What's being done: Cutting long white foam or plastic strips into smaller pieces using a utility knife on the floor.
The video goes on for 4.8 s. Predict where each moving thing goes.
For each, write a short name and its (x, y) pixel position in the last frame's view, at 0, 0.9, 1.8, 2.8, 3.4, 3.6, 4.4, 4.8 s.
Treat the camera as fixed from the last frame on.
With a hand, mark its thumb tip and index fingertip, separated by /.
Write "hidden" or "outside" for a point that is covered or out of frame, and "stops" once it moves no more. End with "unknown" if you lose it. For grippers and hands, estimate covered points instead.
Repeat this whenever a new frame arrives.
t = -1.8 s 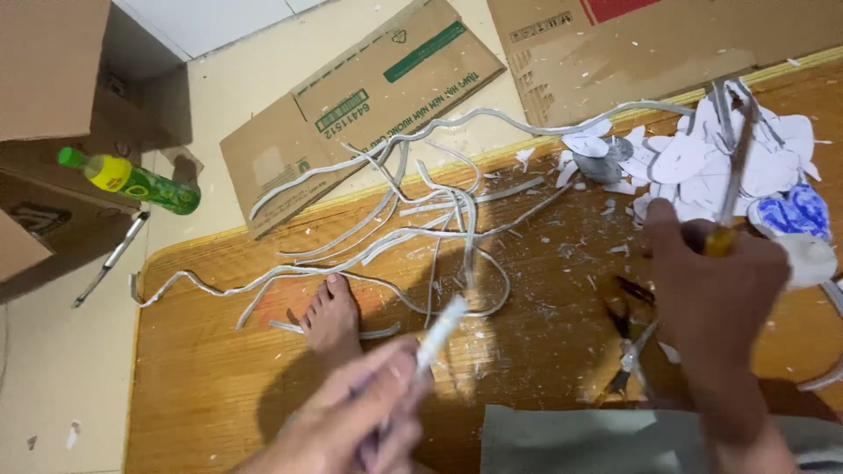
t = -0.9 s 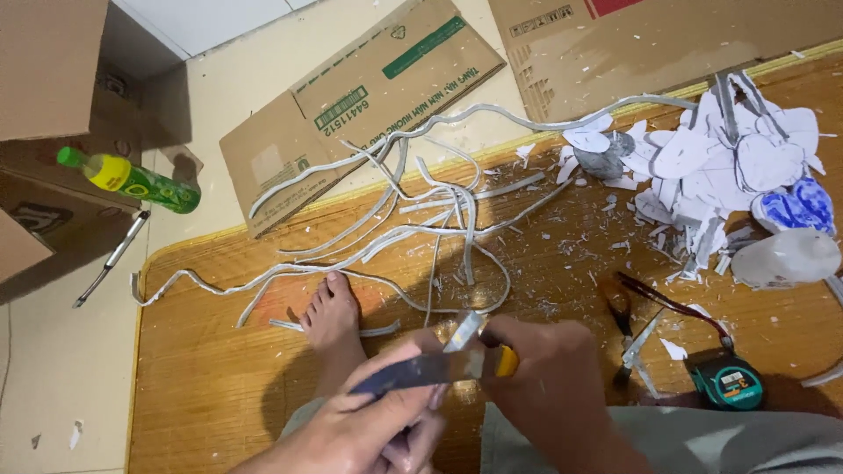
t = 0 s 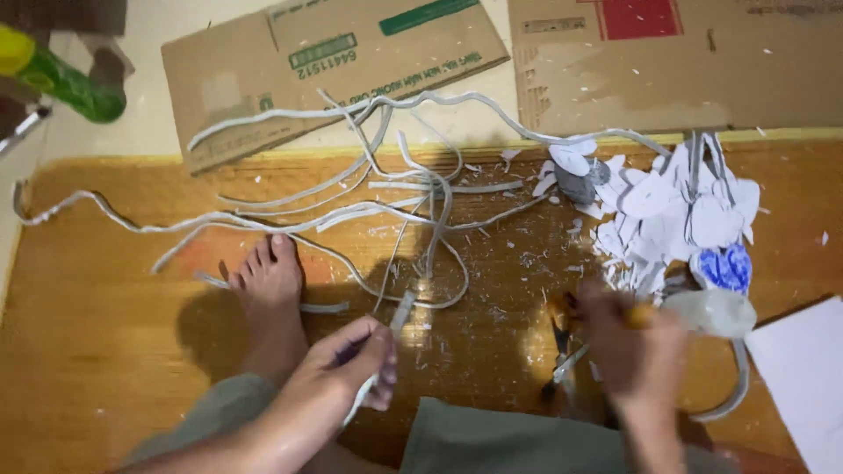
yellow-handled knife: (630, 313) (528, 327) (530, 334) (540, 340) (493, 358) (487, 360) (477, 369) (505, 340)
flat white plastic strip: (382, 355) (355, 349) (338, 353) (353, 340) (439, 353) (446, 358) (448, 356) (426, 348)
left hand: (383, 336)/(391, 363) (355, 307)/(372, 317) (296, 288)/(289, 267) (349, 336)/(329, 314) (437, 370)/(470, 363) (444, 381)/(467, 381) (452, 367)/(450, 398) (418, 338)/(434, 352)
right hand: (591, 291)/(581, 318) (490, 329)/(490, 364) (500, 356)/(504, 374) (514, 357)/(520, 384) (475, 370)/(474, 374) (475, 377)/(479, 388) (479, 392)/(489, 409) (495, 358)/(498, 380)

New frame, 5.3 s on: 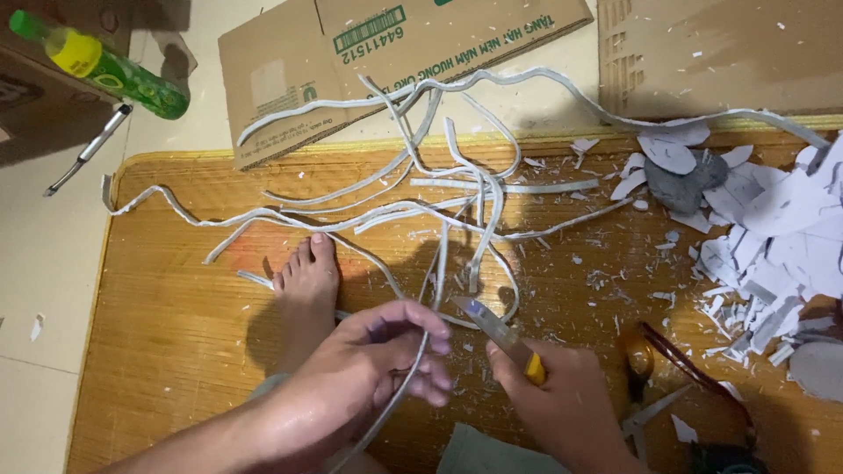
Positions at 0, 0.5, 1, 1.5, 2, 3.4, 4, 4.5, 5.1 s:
yellow-handled knife: (507, 341) (514, 337) (498, 342) (485, 348) (479, 353) (505, 343) (465, 377) (468, 375) (526, 337)
flat white plastic strip: (424, 345) (435, 337) (434, 319) (429, 337) (440, 352) (455, 352) (477, 358) (486, 357) (472, 345)
left hand: (419, 344)/(444, 336) (437, 357)/(452, 359) (427, 341)/(451, 332) (422, 339)/(428, 350) (429, 344)/(424, 386) (448, 375)/(467, 375) (461, 405)/(484, 388) (470, 400)/(497, 387) (438, 386)/(483, 334)
right hand: (494, 360)/(499, 389) (504, 358)/(500, 367) (500, 366)/(504, 387) (501, 378)/(495, 353) (500, 380)/(503, 349) (496, 366)/(490, 374) (484, 398)/(506, 407) (508, 392)/(493, 361) (519, 347)/(534, 396)

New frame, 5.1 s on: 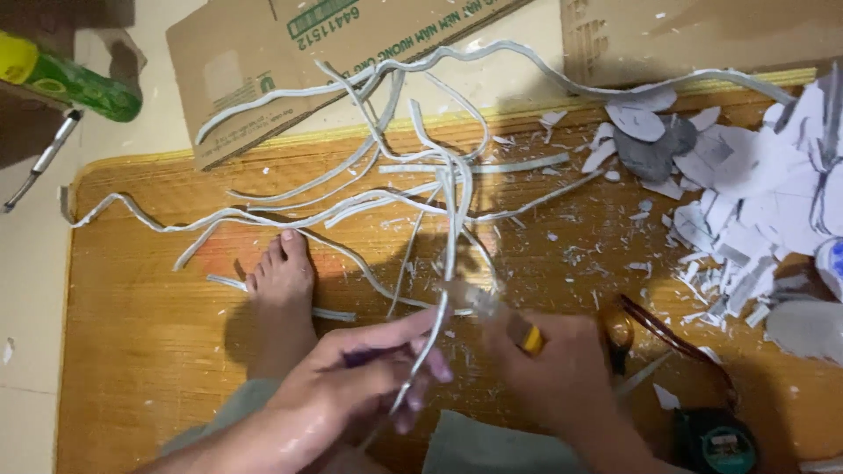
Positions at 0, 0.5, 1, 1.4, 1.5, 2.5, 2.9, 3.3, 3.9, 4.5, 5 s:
yellow-handled knife: (498, 313) (510, 311) (501, 312) (453, 339) (451, 341) (444, 349) (480, 319) (517, 281) (514, 296) (436, 360) (577, 326)
flat white plastic strip: (436, 329) (413, 351) (401, 332) (425, 342) (427, 347) (414, 358) (411, 351) (412, 351) (421, 341) (431, 371) (353, 318)
left hand: (403, 374)/(448, 316) (408, 382)/(445, 334) (408, 352)/(423, 380) (412, 362)/(435, 372) (416, 369)/(437, 378) (406, 355)/(429, 355) (401, 344)/(430, 359) (402, 340)/(418, 369) (409, 342)/(421, 368) (416, 375)/(427, 397) (346, 296)/(369, 317)
right hand: (491, 325)/(510, 371) (493, 325)/(513, 370) (488, 333)/(506, 367) (474, 358)/(474, 361) (473, 360)/(480, 367) (468, 353)/(471, 363) (489, 337)/(488, 332) (514, 300)/(542, 356) (505, 297)/(519, 361) (458, 373)/(472, 388) (538, 320)/(525, 365)

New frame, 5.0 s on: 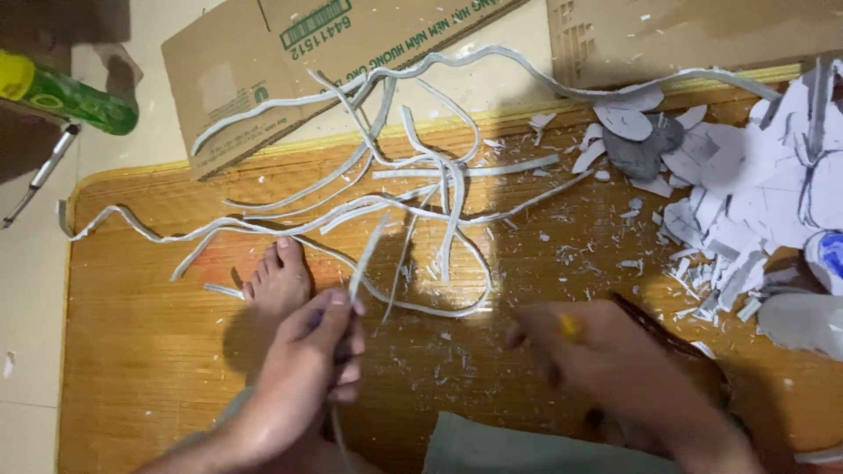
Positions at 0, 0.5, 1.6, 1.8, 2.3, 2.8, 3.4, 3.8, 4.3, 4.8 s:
yellow-handled knife: (566, 324) (669, 227) (441, 354) (441, 357) (440, 352) (471, 320) (460, 351) (578, 271) (439, 361) (499, 306)
flat white plastic strip: (345, 323) (378, 327) (429, 342) (436, 341) (427, 351) (423, 350) (433, 355) (416, 355) (434, 358) (444, 375)
left hand: (338, 301)/(361, 322) (368, 310)/(402, 325) (415, 393)/(438, 337) (422, 397)/(453, 350) (414, 383)/(434, 360) (410, 357)/(421, 385) (417, 372)/(419, 396) (404, 363)/(406, 386) (415, 376)/(420, 406) (429, 389)/(426, 421)
right hand: (528, 319)/(517, 364) (577, 244)/(535, 298) (478, 365)/(470, 363) (475, 367)/(462, 341) (473, 376)/(464, 339) (486, 340)/(506, 338) (488, 325)/(488, 324) (558, 261)/(561, 323) (462, 353)/(470, 355) (518, 310)/(510, 306)

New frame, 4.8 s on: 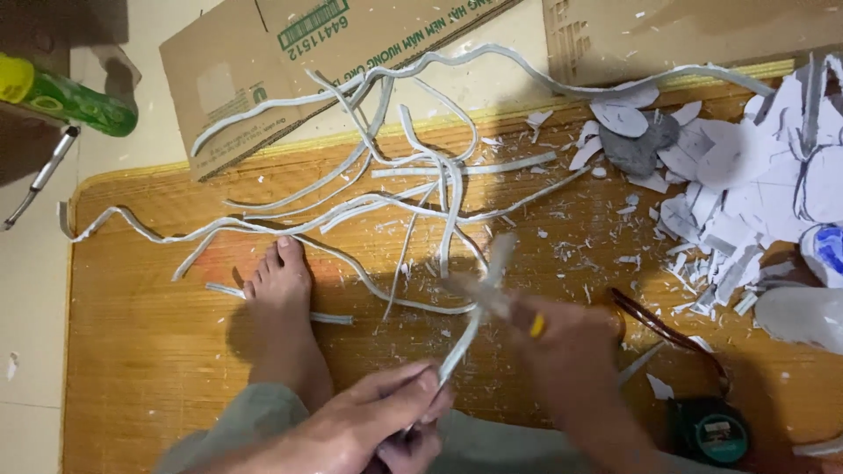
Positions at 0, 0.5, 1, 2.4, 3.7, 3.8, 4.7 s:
yellow-handled knife: (498, 303) (435, 371) (449, 372) (441, 359) (439, 366) (440, 361) (510, 294)
flat white plastic strip: (444, 371) (442, 361) (449, 356) (425, 340) (442, 344) (444, 341) (325, 227)
left hand: (429, 386)/(426, 417) (415, 388)/(411, 417) (423, 403)/(419, 420) (410, 367)/(423, 377) (430, 385)/(450, 380) (428, 378)/(441, 383) (338, 256)/(340, 246)
right hand: (517, 307)/(509, 303) (466, 344)/(457, 324) (479, 324)/(487, 341) (463, 339)/(464, 346) (468, 336)/(478, 352) (479, 324)/(484, 343) (503, 310)/(515, 323)

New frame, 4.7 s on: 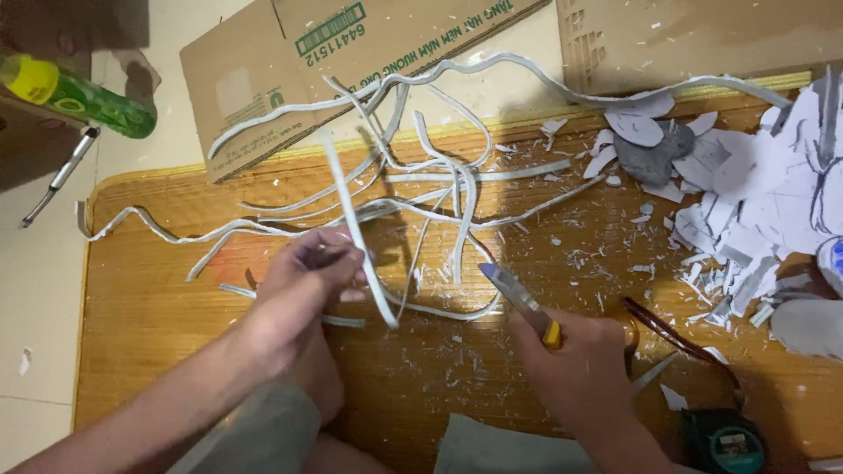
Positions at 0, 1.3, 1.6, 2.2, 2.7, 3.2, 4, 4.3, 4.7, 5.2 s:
yellow-handled knife: (524, 305) (523, 300) (524, 304) hidden hidden (560, 258) (553, 284) (561, 277) (550, 280) (546, 279)
flat white plastic strip: (356, 234) (303, 155) stops
short white plastic strip: (325, 320) (301, 299) (322, 318) stops
slightly wavy white plastic strip: (279, 111) (279, 111) (279, 111) (264, 105) (254, 78) (304, 176) (257, 211) (225, 108) (233, 129) (233, 129)
left hand: (356, 263)/(359, 253) (228, 220)/(260, 248) (271, 223)/(265, 222) (310, 116)/(311, 78) (221, 109)/(237, 93) (189, 272)/(310, 155) (209, 154)/(238, 111) (223, 84)/(182, 47) (412, 177)/(418, 107) (406, 186)/(410, 166)

